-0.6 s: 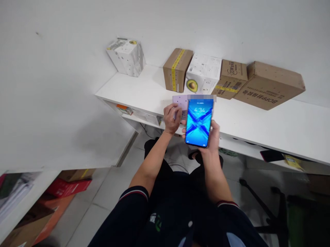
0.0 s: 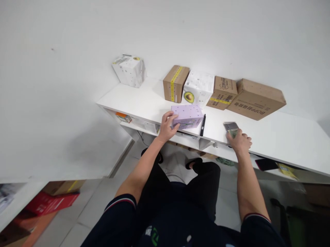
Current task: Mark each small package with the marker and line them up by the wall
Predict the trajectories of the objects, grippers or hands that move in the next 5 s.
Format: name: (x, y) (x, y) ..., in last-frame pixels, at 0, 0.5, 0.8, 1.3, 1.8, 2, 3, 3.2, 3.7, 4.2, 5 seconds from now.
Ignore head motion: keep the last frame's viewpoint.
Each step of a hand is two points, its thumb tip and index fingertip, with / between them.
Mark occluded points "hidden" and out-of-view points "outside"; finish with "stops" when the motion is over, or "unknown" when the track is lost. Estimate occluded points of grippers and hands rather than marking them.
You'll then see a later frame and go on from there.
small purple box: (187, 116) (182, 116) (141, 102) (162, 82) stops
white Super Meal avocado box: (132, 71) (132, 71) (132, 71) (132, 71) (133, 69) (134, 71) (181, 112) (180, 113) (177, 112) (175, 116) (178, 115)
left hand: (179, 124)/(176, 114) (176, 126)/(168, 107) (143, 110)/(127, 100) (163, 95)/(155, 81) (139, 73)/(127, 65) (137, 80)/(128, 70) (171, 123)/(167, 108) (173, 123)/(159, 104) (167, 117)/(159, 112) (163, 121)/(156, 116) (156, 114)/(159, 112)
right hand: (229, 133)/(239, 130) (214, 123)/(214, 122) (217, 123)/(215, 125) (216, 124)/(215, 126) (215, 124)/(215, 127) (215, 124)/(215, 127) (219, 124)/(217, 126) (219, 124)/(217, 126) (219, 124)/(218, 126) (210, 122)/(209, 121) (196, 115)/(195, 107)

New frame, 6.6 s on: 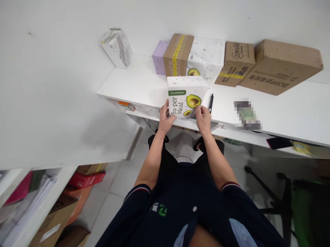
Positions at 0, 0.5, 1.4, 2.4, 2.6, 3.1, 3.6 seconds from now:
black marker: (211, 104) (211, 104) (218, 91) (201, 96) (199, 96) (203, 96) (208, 107)
left hand: (175, 115)/(168, 99) (178, 114)/(171, 101) (179, 109)/(175, 105) (181, 109)/(180, 105) stops
right hand: (198, 105)/(195, 111) (202, 101)/(198, 107) (212, 97)/(210, 89) (191, 93)/(191, 98) (189, 93)/(190, 98) (193, 92)/(193, 97) (210, 109)/(205, 101)

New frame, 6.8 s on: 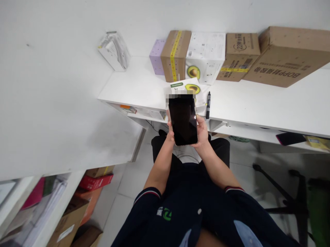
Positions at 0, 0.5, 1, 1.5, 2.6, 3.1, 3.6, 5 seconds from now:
smartphone with banknote in case: (184, 119) (182, 121) (198, 115) (260, 107) (259, 113) stops
white Super Meal avocado box: (187, 91) (187, 91) (184, 93) (187, 94) (133, 63) (144, 54) stops
white Super Meal avocado box: (114, 51) (114, 51) (114, 51) (114, 51) (114, 51) (112, 49) (119, 70) (182, 119)
right hand: (194, 114)/(181, 116) (192, 114)/(177, 116) (208, 110)/(190, 110) (250, 108)/(267, 101) (182, 107)/(182, 109) (183, 107)/(182, 105) (183, 107)/(183, 106) (203, 122)/(198, 117)

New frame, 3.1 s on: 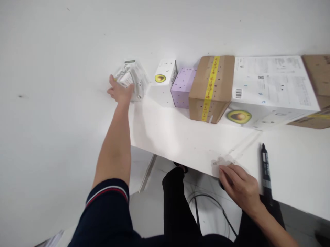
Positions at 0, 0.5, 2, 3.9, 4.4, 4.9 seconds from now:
white Super Meal avocado box: (130, 80) (134, 108) (224, 201) (243, 231) (222, 189) (231, 176)
left hand: (133, 85)/(110, 77) (136, 116)/(115, 107) (208, 233)/(191, 183) (196, 232)/(193, 202) (190, 211)/(179, 182) (205, 189)/(204, 178)
right hand: (221, 170)/(220, 167) (222, 169)/(221, 168) (276, 232)/(252, 195) outside outside/(265, 201) (282, 228)/(270, 184)

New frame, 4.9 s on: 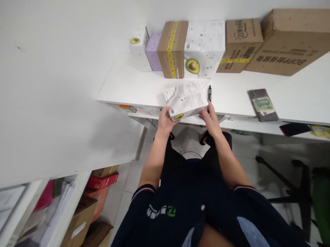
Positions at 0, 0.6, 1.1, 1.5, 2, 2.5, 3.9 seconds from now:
white Super Meal avocado box: (186, 101) (184, 99) (181, 100) (179, 100) (179, 99) (180, 100) (185, 93)
black marker: (209, 96) (211, 95) (216, 98) (191, 104) (192, 104) (194, 102) (210, 95)
left hand: (170, 108)/(171, 107) (176, 108)/(173, 106) (176, 108)/(169, 106) (176, 108)/(168, 105) (177, 106)/(168, 105) (176, 108)/(169, 105) (174, 128)/(171, 127)
right hand: (204, 110)/(204, 98) (212, 103)/(210, 96) (210, 98)/(214, 93) (192, 100)/(190, 102) (193, 101)/(192, 104) (196, 98)/(194, 102) (250, 118)/(263, 105)

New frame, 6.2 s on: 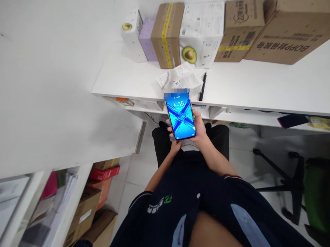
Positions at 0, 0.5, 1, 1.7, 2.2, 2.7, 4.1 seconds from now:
smartphone with banknote in case: (180, 116) (211, 107) (249, 92) (251, 96) stops
small purple box: (147, 40) (147, 40) (147, 40) (147, 40) (147, 40) (147, 40) (142, 63)
white Super Meal avocado box: (179, 81) (179, 81) (179, 83) (106, 69) (100, 40) (100, 30) (100, 30)
left hand: (184, 141)/(183, 139) (178, 133)/(175, 130) (173, 108)/(177, 99) (110, 87)/(94, 77) (99, 47)/(86, 37) (124, 24)/(107, 13) (145, 75)/(135, 64)
right hand: (190, 106)/(171, 113) (221, 102)/(205, 102) (240, 98)/(251, 90) (226, 84)/(223, 88) (222, 86)/(220, 90) stops

